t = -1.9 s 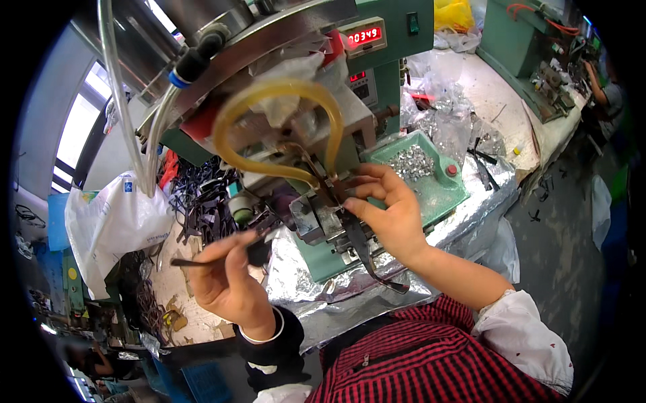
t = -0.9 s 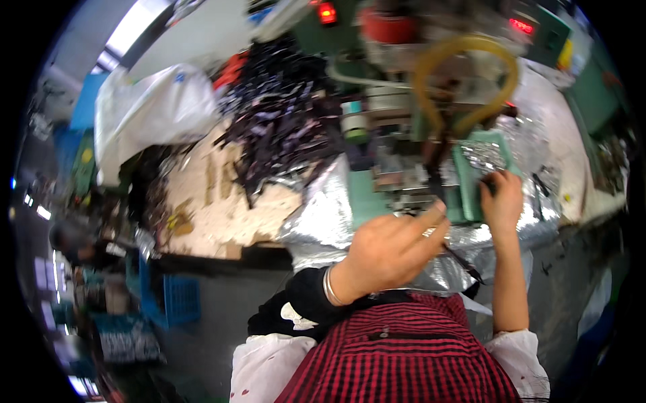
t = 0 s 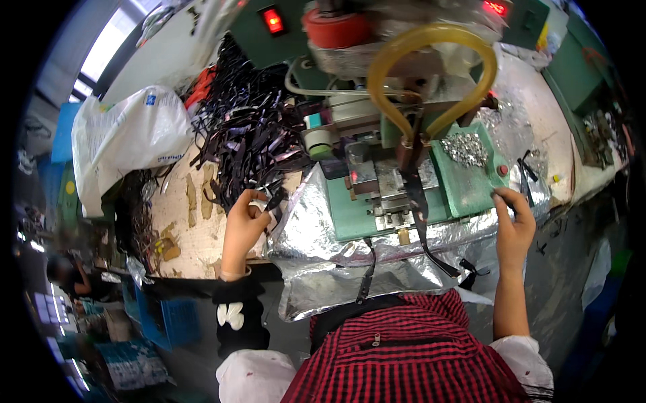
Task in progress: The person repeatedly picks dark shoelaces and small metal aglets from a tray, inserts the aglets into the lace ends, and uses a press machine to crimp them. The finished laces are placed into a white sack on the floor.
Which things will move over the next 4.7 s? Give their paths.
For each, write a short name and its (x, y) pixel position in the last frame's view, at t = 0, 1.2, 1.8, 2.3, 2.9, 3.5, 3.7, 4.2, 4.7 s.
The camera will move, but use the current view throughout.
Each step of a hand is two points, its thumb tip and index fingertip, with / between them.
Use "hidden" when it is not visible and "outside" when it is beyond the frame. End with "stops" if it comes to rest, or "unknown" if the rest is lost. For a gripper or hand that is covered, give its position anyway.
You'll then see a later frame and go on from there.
dark flat strip: (268, 201) (399, 229) (378, 282) stops
dark flat strip: hidden hidden hidden hidden (264, 228) (293, 218) (270, 150) (424, 224) (419, 227)
left hand: (265, 213)/(263, 202) (419, 235)/(427, 231) (244, 255)/(237, 245) (274, 205)/(259, 206) (253, 220)/(251, 212) (255, 221)/(275, 211) (269, 155)/(278, 146) (419, 231)/(426, 226) (416, 229)/(427, 221)
right hand: (495, 200)/(496, 193) (487, 171)/(485, 154) (473, 174)/(478, 171) (476, 171)/(478, 162) (469, 175)/(474, 174) (441, 176)/(444, 161) (406, 172)/(422, 137) (456, 176)/(458, 157) (476, 173)/(477, 168)

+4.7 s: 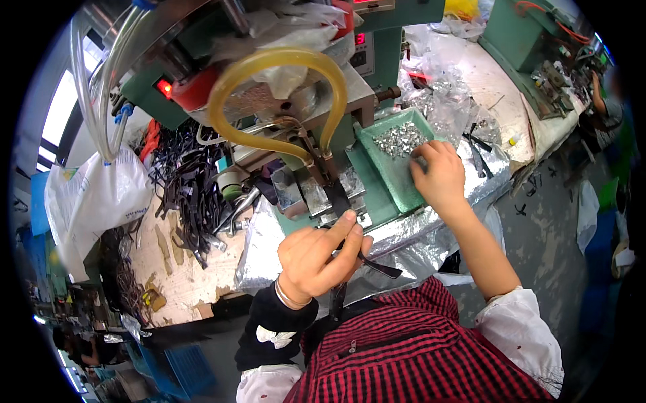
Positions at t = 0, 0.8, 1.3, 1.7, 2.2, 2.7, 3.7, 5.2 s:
dark flat strip: hidden (247, 234) (234, 212) (221, 196) (211, 198) (343, 231) (375, 220) hidden
left hand: (358, 234)/(362, 226) (247, 252)/(237, 243) (225, 229)/(223, 223) (198, 206)/(203, 196) (191, 198)/(201, 188) (352, 237)/(352, 234) (257, 179)/(217, 159) (283, 262)/(279, 243)
right hand: (420, 161)/(420, 156) (422, 160)/(417, 151) (371, 170)/(369, 153) (331, 183)/(346, 141) (331, 180)/(343, 153) (381, 173)/(379, 130) (412, 155)/(412, 146) (412, 178)/(401, 163)

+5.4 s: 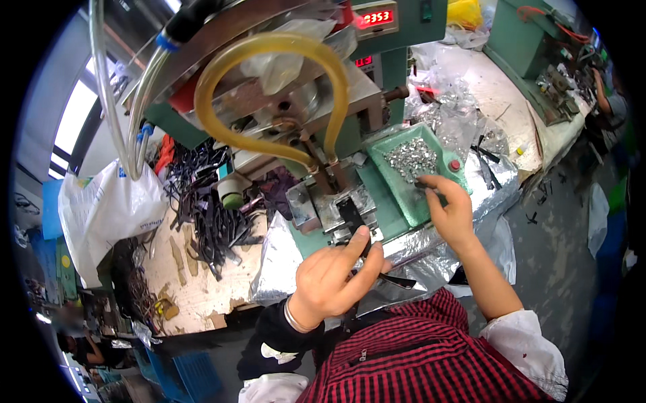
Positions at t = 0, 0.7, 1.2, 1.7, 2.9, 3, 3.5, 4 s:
dark flat strip: hidden hidden hidden (242, 240) (362, 242) (363, 239) (366, 245) (366, 245)
left hand: (378, 253)/(380, 242) (302, 250)/(294, 235) (224, 196)/(217, 186) (238, 239)/(235, 232) (373, 264)/(380, 250) (373, 261)/(381, 251) (365, 296)/(370, 277) (227, 223)/(232, 214)
right hand: (433, 192)/(426, 181) (433, 185)/(435, 181) (408, 173)/(405, 166) (374, 187)/(372, 169) (444, 146)/(441, 129) (451, 143)/(450, 127) (425, 194)/(428, 189) (414, 181)/(413, 173)

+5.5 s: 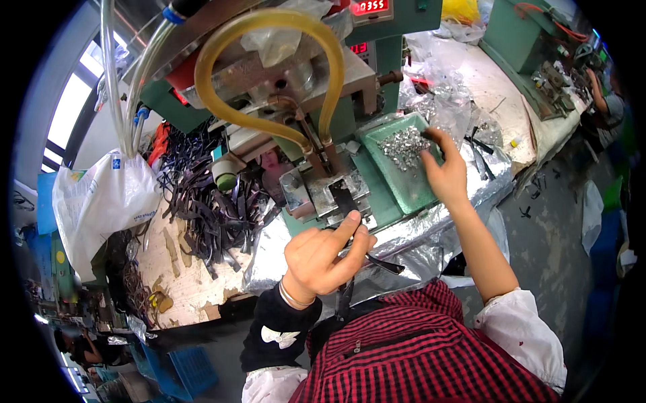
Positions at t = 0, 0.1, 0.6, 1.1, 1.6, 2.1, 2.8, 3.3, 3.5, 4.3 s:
dark flat strip: (355, 228) (355, 227) (386, 276) stops
dark flat strip: hidden hidden hidden (222, 215) (249, 243) (359, 235) (367, 231) (367, 231) (367, 231) hidden
dark flat strip: hidden hidden hidden hidden hidden hidden hidden hidden (237, 227) (294, 225)
left hand: (363, 237)/(364, 231) (363, 236)/(364, 231) (243, 265)/(241, 259) (220, 230)/(214, 214) (240, 229)/(246, 227) (362, 239)/(367, 233) (356, 273)/(358, 262) (265, 228)/(258, 224) (238, 238)/(233, 226) (312, 258)/(301, 251)
right hand: (426, 154)/(430, 130) (419, 169)/(418, 158) (423, 167)/(420, 160) (440, 172)/(440, 164) (348, 177)/(355, 148) (370, 189)/(370, 131) (420, 174)/(423, 170) (412, 163)/(410, 156) (443, 178)/(442, 169) (351, 205)/(354, 157)

